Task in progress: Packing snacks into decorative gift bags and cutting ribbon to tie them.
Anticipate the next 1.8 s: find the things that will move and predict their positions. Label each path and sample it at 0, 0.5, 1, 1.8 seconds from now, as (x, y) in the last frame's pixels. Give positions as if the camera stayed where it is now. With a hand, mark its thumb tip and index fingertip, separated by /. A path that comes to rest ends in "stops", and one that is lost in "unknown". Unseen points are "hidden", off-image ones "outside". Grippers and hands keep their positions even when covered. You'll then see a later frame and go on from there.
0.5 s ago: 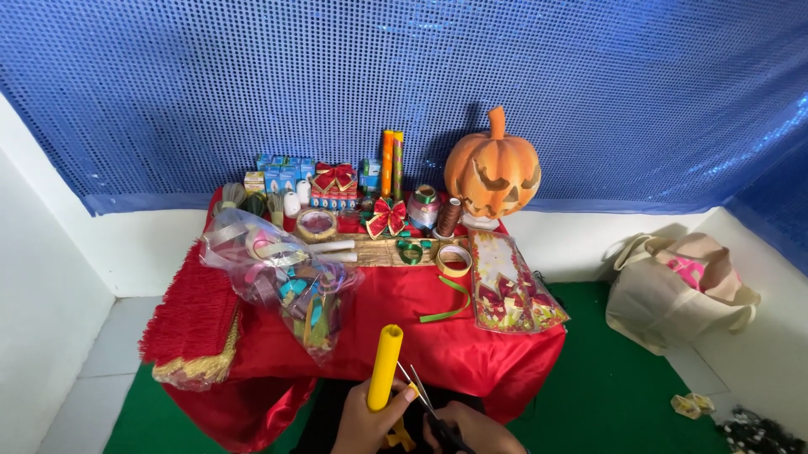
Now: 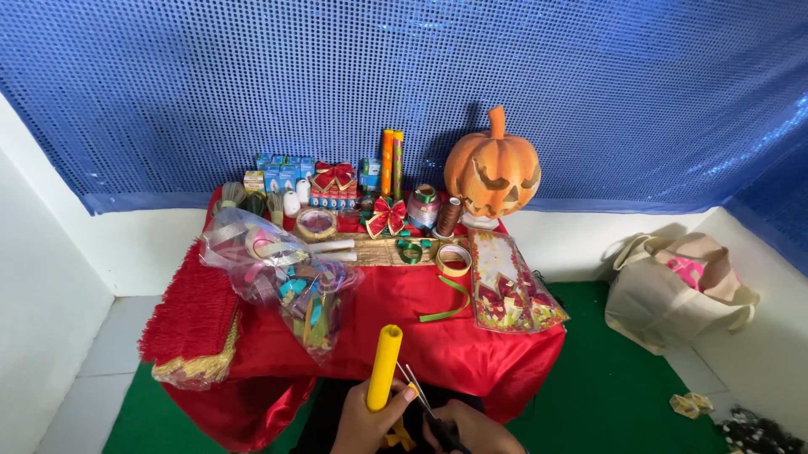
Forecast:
yellow candle with ribbon: (384, 368) (383, 368) (377, 367) (339, 372)
black-handled scissors: (429, 409) (429, 410) (430, 400) (462, 337)
left hand: (409, 397)/(406, 398) (409, 395)/(407, 398) (404, 394)/(400, 394) (360, 387)/(358, 393)
right hand: (433, 438)/(438, 448) (431, 438)/(436, 447) (435, 443)/(430, 432) (474, 365)/(468, 346)

